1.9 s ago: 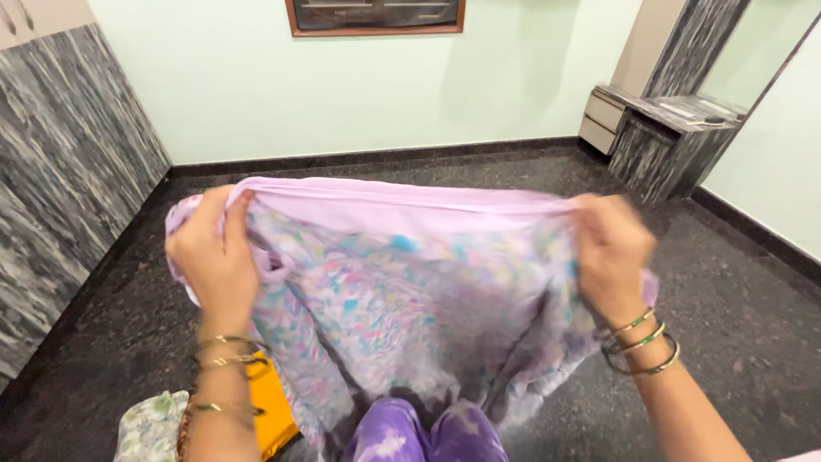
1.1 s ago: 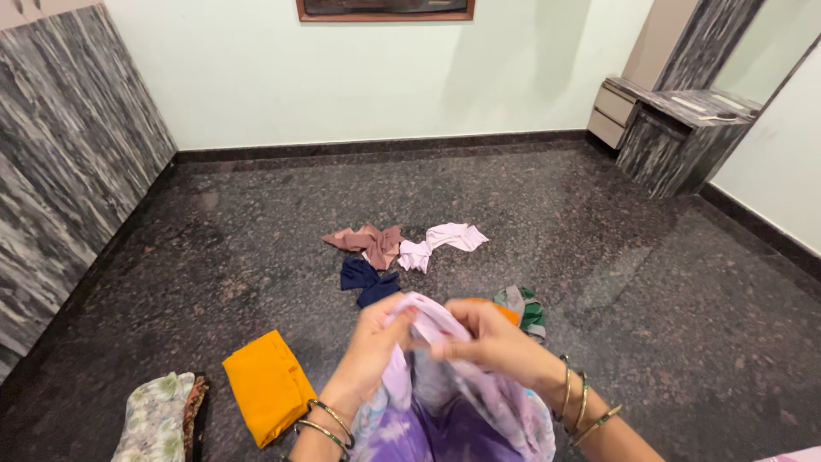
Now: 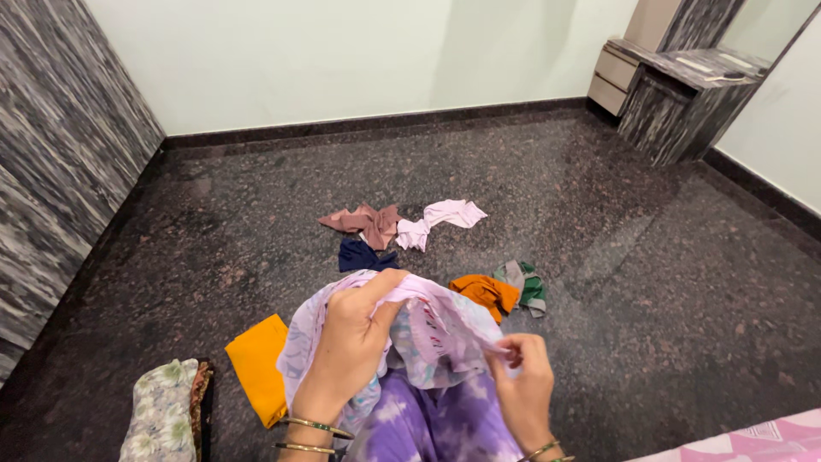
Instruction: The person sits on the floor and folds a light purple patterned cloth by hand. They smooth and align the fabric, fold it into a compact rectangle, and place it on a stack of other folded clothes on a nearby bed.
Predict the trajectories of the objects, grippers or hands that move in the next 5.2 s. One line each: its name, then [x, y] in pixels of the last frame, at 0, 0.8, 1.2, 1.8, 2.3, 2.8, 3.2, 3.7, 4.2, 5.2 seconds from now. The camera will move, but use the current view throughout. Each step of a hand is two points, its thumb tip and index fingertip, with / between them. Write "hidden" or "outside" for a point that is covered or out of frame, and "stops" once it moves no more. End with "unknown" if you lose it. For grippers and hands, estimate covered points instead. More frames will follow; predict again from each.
light purple patterned cloth: [410, 336] [396, 353] [377, 337] [374, 351] [365, 358] [347, 364] [343, 369] [368, 349] [371, 335] [372, 305]
left hand: [400, 297]/[407, 280] [372, 345]/[387, 329] [206, 327]/[215, 320] [239, 327]/[251, 326] [223, 330]/[236, 332] [247, 328]/[258, 329] [218, 348]/[230, 349] [214, 333]/[225, 335] [210, 296]/[222, 299] [191, 205]/[198, 212]
right hand: [492, 354]/[503, 345] [440, 343]/[437, 328] [539, 289]/[537, 275] [553, 337]/[545, 328] [553, 354]/[546, 346] [484, 377]/[481, 370] [505, 355]/[504, 355] [580, 303]/[582, 301] [591, 299]/[595, 298] [610, 266]/[607, 256]

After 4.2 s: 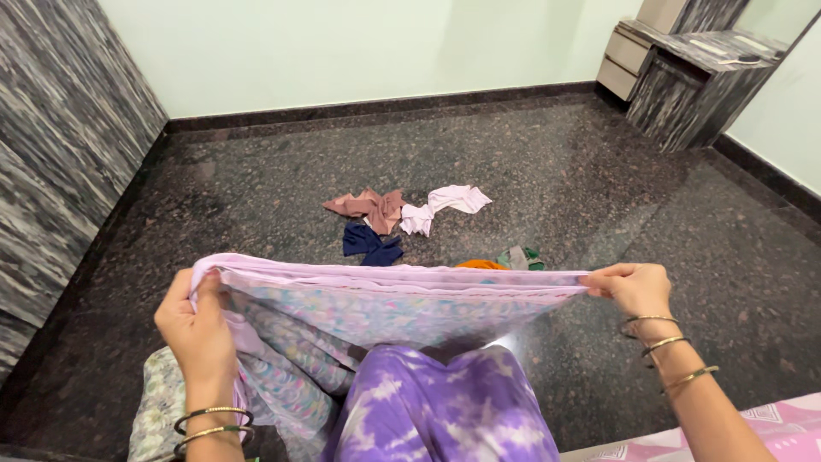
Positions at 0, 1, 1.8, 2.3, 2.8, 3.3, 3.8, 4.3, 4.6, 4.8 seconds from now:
light purple patterned cloth: [372, 311] [373, 280] [440, 271] [465, 263] [418, 307] [407, 321] [444, 331] [427, 272] [394, 247] [374, 245]
left hand: [215, 269]/[227, 272] [194, 179]/[201, 187] [278, 184]/[289, 191] [433, 166]/[430, 181] [452, 262]/[460, 262] [468, 286]/[465, 276] [466, 278]/[469, 266] [428, 187]/[439, 174] [390, 142]/[401, 126] [313, 118]/[318, 100]
right hand: [589, 278]/[594, 277] [609, 243]/[606, 234] [746, 253]/[765, 230] [556, 246]/[567, 242] [476, 282]/[487, 284] [481, 294]/[496, 295] [477, 294]/[488, 273] [446, 245]/[453, 225] [433, 245]/[439, 240] [449, 278]/[447, 271]

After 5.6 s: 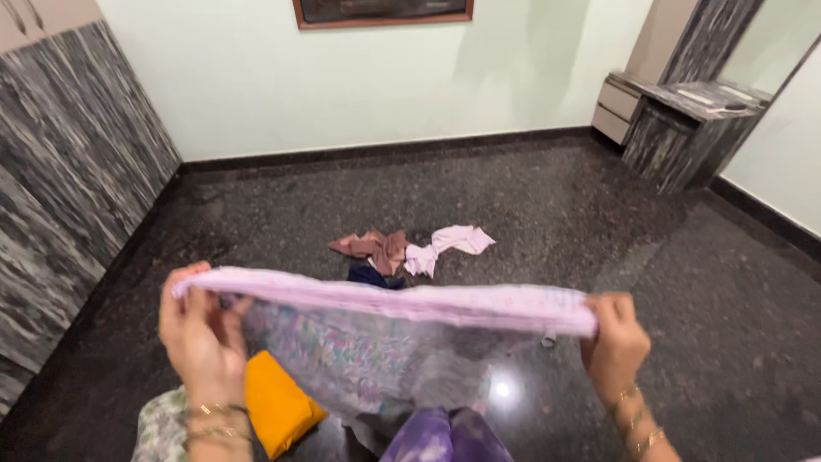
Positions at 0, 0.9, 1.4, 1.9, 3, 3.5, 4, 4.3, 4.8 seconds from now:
light purple patterned cloth: [385, 334] [411, 401] [410, 385] stops
left hand: [198, 280]/[201, 269] [272, 337]/[267, 326] [288, 322]/[285, 309] [290, 326]/[289, 312] [282, 332]/[278, 318] [283, 335]/[279, 321] [286, 334]/[286, 320] stops
right hand: [587, 319]/[585, 306] [438, 453]/[449, 413] [471, 406]/[472, 393] [483, 391]/[482, 379] [461, 421]/[465, 412] [471, 413]/[473, 407] [483, 396]/[480, 387] [464, 427]/[465, 417] [452, 424]/[455, 411]

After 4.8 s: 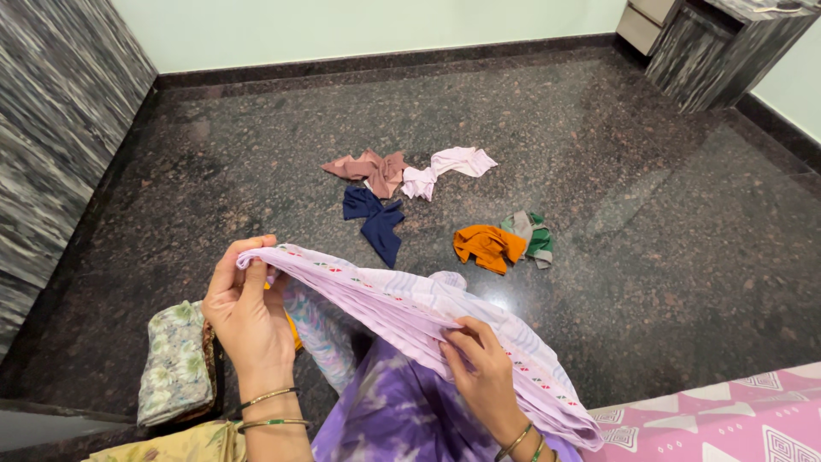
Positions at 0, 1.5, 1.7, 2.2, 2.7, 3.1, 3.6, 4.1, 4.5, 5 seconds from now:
left hand: [258, 255]/[254, 239] [251, 260]/[246, 242] [253, 259]/[249, 243] [267, 260]/[266, 243] [244, 260]/[241, 243] [242, 260]/[237, 242] stops
right hand: [445, 346]/[447, 334] [430, 361]/[441, 343] [421, 358]/[434, 339] [416, 342]/[426, 333] [472, 342]/[475, 334] [464, 346]/[469, 339] [472, 330]/[473, 328] [424, 361]/[435, 346] [443, 352]/[448, 345] [473, 329]/[482, 325]

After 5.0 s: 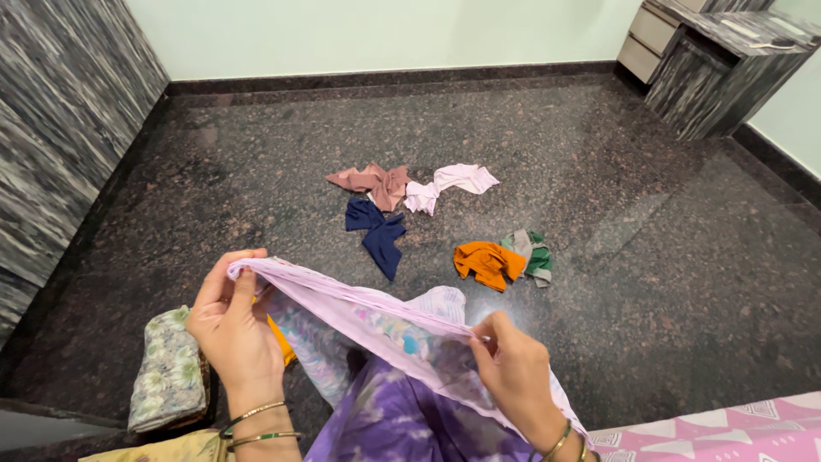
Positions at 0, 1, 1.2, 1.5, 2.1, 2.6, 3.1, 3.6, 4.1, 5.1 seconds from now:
light purple patterned cloth: [398, 331] [375, 306] [387, 293] [364, 304] [419, 333] [387, 278] [455, 245] [447, 352] [452, 353] [459, 357]
left hand: [246, 266]/[247, 251] [266, 263]/[265, 244] [273, 254]/[269, 232] [196, 210]/[202, 197] [442, 307]/[451, 294] [354, 191]/[354, 187] [371, 270]/[362, 252] [406, 342]/[402, 333] [407, 341]/[404, 332] [422, 346]/[419, 338]
right hand: [474, 345]/[484, 341] [493, 307]/[496, 296] [508, 256]/[501, 248] [471, 284]/[466, 292] [438, 285]/[431, 292] [455, 329]/[455, 313] [600, 243]/[599, 228] [532, 439]/[526, 388] [539, 411]/[543, 390] [553, 410]/[555, 402]

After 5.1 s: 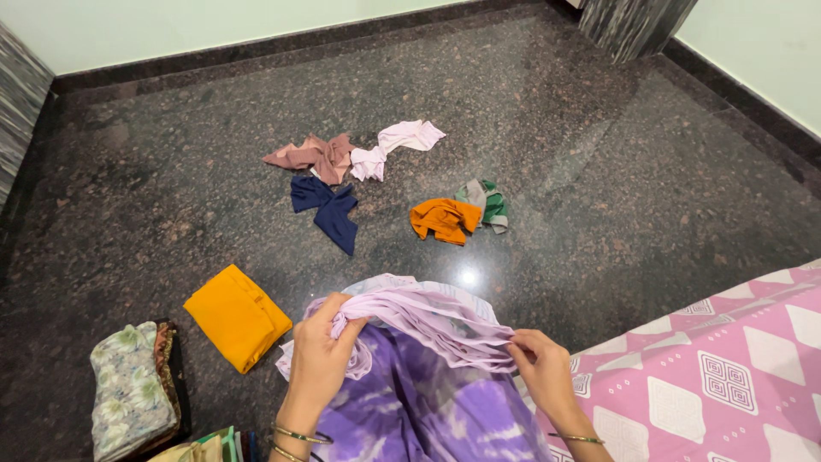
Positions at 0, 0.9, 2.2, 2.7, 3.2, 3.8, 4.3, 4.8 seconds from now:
left hand: [365, 315]/[361, 308] [372, 316]/[366, 306] [381, 317]/[374, 309] [382, 320]/[378, 311] [386, 318]/[380, 309] [384, 321]/[379, 312] [384, 324]/[377, 313] [378, 324]/[373, 315]
right hand: [510, 347]/[512, 339] [525, 360]/[516, 350] [523, 357]/[525, 348] [500, 346]/[512, 340] [532, 346]/[537, 341] [509, 356]/[510, 339] [519, 358]/[513, 344] [523, 361]/[519, 352]

